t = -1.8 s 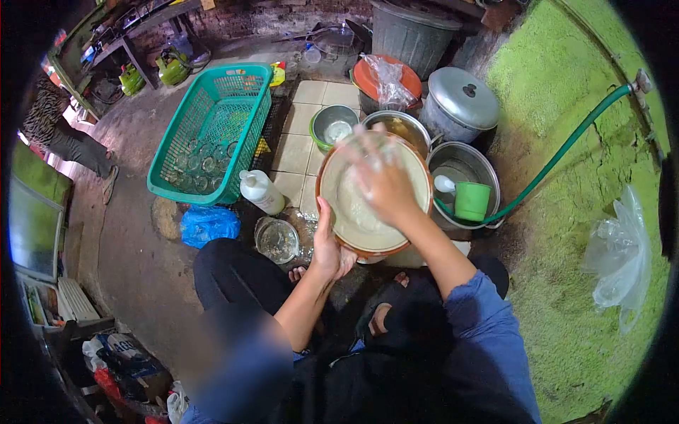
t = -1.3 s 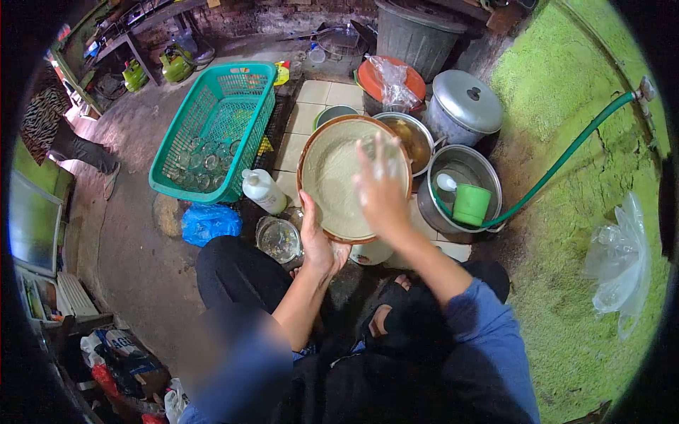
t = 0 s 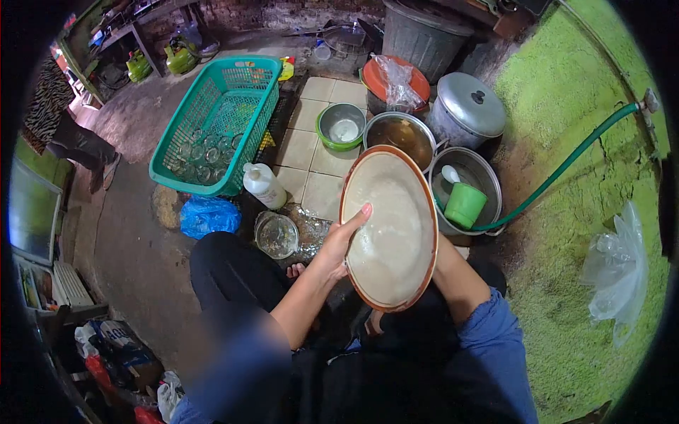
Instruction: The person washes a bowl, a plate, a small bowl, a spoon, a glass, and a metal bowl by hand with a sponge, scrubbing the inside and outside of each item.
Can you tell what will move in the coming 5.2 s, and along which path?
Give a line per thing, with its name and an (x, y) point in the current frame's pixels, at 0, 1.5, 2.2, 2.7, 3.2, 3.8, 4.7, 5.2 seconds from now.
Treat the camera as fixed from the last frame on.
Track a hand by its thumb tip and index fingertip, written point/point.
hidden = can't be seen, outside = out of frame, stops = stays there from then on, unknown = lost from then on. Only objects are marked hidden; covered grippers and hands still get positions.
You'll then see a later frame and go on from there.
cream plate with brown rim: (388, 228) (369, 204) (351, 228) (365, 249) (371, 232) stops
green scouring sponge: hidden hidden (450, 162) (461, 168) (454, 171) (474, 171) (468, 176) (437, 150)
clear drinking glass: hidden hidden hidden hidden hidden (226, 293) (226, 281) (295, 203)
left hand: (369, 207)/(377, 210) (337, 196)/(331, 184) (327, 231)/(324, 225) (345, 250)/(340, 245) (359, 254)/(361, 258) (139, 245)/(141, 235) (221, 282)/(222, 288) (274, 208)/(280, 212)
right hand: (390, 186)/(374, 178) (390, 192)/(365, 193) (462, 142)/(442, 137) (474, 146)/(454, 138) (464, 149)/(447, 142) (483, 146)/(469, 136) (479, 152)/(462, 145) (445, 147)/(437, 141)

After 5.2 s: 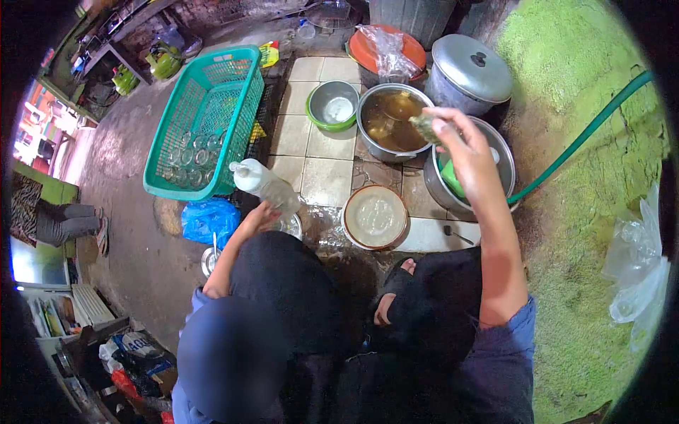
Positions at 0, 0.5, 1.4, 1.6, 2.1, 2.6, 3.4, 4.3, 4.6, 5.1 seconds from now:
green scouring sponge: (426, 128) (413, 126) (397, 143) (396, 146) (436, 151) (452, 142) (443, 126) (451, 115) (455, 116) (448, 117)
clear drinking glass: (282, 199) (305, 185) stops
small white bowl: (234, 277) (234, 277) (241, 282) (243, 279) (248, 271) (335, 171) (414, 123) (410, 113) stops
metal spoon: hidden hidden (247, 283) (248, 282) (257, 269) (338, 182) (420, 127) (413, 118) stops
left hand: (267, 205)/(275, 207) (305, 187)/(311, 195) (241, 294)/(235, 297) (243, 294)/(237, 290) (248, 286)/(238, 280) (321, 183)/(322, 180) (395, 133)/(396, 133) (388, 142)/(386, 143) (381, 141)/(380, 141) (392, 128)/(390, 126)
right hand: (436, 123)/(426, 116) (418, 123)/(411, 114) (403, 129)/(393, 123) (403, 133)/(393, 127) (441, 128)/(426, 124) (464, 138)/(453, 128) (446, 124)/(445, 116) (457, 107)/(452, 105) (461, 102)/(454, 98) (454, 103)/(446, 102)

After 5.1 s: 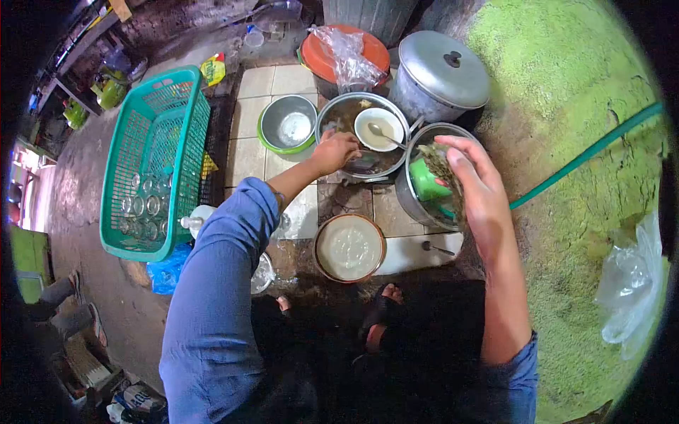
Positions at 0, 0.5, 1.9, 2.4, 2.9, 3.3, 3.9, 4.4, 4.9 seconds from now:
green scouring sponge: (442, 170) (390, 158) (257, 166) (275, 170) (269, 166) (254, 165) (249, 169) (335, 234) (390, 194)
shallow steel bowl: hidden (397, 162) (251, 170) (270, 174) (263, 170) (248, 169) (242, 172) (326, 210) (371, 230)
left hand: (359, 153)/(356, 149) (362, 162)/(371, 158) (218, 179)/(225, 165) (237, 179)/(247, 167) (234, 178)/(245, 164) (220, 178)/(230, 167) (205, 185)/(219, 171) (297, 218)/(311, 200) (366, 255)/(363, 214)
right hand: (452, 151)/(438, 145) (350, 183)/(348, 152) unknown

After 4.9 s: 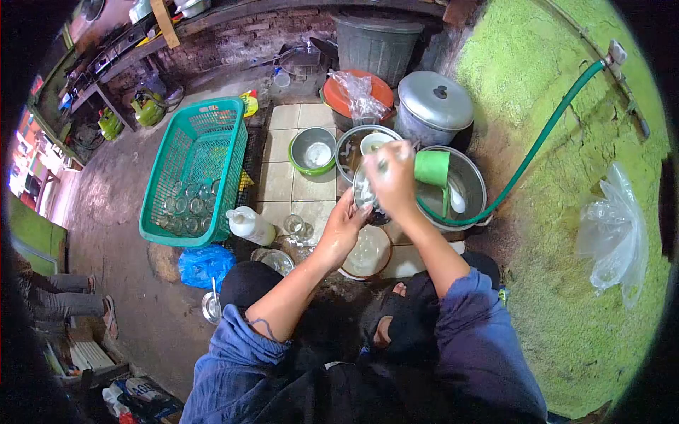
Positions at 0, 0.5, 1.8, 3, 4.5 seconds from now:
green scouring sponge: (382, 164) (375, 165) (336, 188) (328, 195) (424, 171)
shallow steel bowl: (373, 193) (362, 186) (337, 201) (344, 197) (362, 259)
left hand: (371, 207)/(369, 184) (343, 186)/(355, 177) (325, 184)/(350, 179) (315, 178)/(336, 175) (354, 210)/(351, 204)
right hand: (368, 158)/(378, 158) (363, 164)/(370, 153) (333, 214)/(341, 195) (327, 214)/(320, 181) (424, 176)/(420, 162)

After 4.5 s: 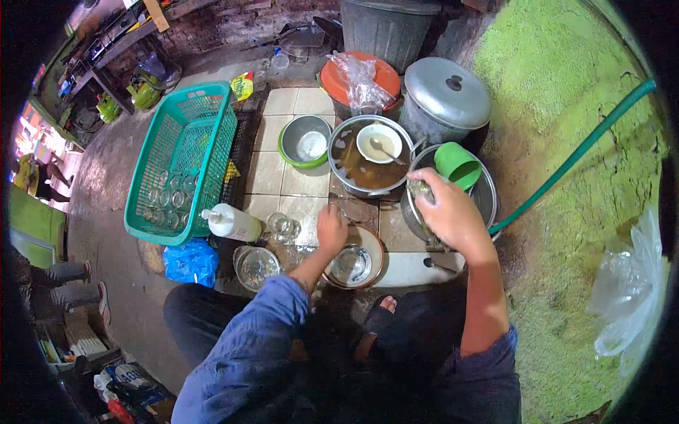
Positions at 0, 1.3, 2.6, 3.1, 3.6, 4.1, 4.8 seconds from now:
green scouring sponge: (421, 190) (405, 186) (316, 198) (268, 237) (265, 232) (284, 207) (311, 237)
small steel bowl: hidden hidden (297, 247) (298, 242) (285, 239) (281, 242) (269, 240)
left hand: (342, 215)/(339, 208) (346, 151)/(347, 136) (258, 235)/(287, 216) (243, 230)/(283, 207) (237, 222)/(279, 205) (236, 225)/(274, 206) (220, 228)/(264, 206)
right hand: (419, 197)/(417, 177) (403, 195)/(404, 179) (314, 218)/(316, 180) (289, 250)/(279, 205) (289, 269)/(254, 242) (294, 241)/(259, 212) (309, 255)/(298, 235)

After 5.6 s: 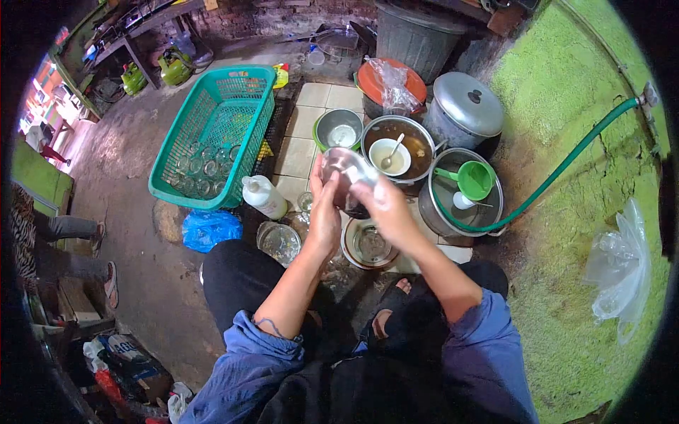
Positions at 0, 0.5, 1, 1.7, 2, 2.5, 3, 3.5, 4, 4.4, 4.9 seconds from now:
green scouring sponge: (373, 193) (407, 159) (367, 183) (375, 167) (361, 198) (391, 173) (460, 157) (468, 154) (459, 160) (461, 154) (451, 140)
small steel bowl: (351, 182) (376, 186) (391, 178) (354, 164) (335, 150) (390, 220) (373, 245) stops
small steel dish: hidden hidden hidden hidden hidden hidden hidden hidden hidden (411, 153) (384, 109)
left hand: (330, 174)/(322, 155) (354, 183)/(368, 177) (366, 197)/(375, 187) (323, 175)/(348, 165) (300, 165)/(331, 153) (384, 218)/(384, 223) (369, 270)/(376, 259) (411, 167)/(410, 165) (412, 170)/(408, 162) (406, 157)/(407, 152) (370, 94)/(376, 100)
right hand: (354, 188)/(352, 172) (387, 167)/(390, 153) (359, 202)/(358, 183) (360, 196)/(356, 174) (352, 221)/(341, 201) (391, 173)/(388, 160) (459, 156)/(460, 147) (469, 153)/(468, 145) (459, 159)/(457, 152) (461, 153)/(459, 144) (450, 137)/(454, 125)

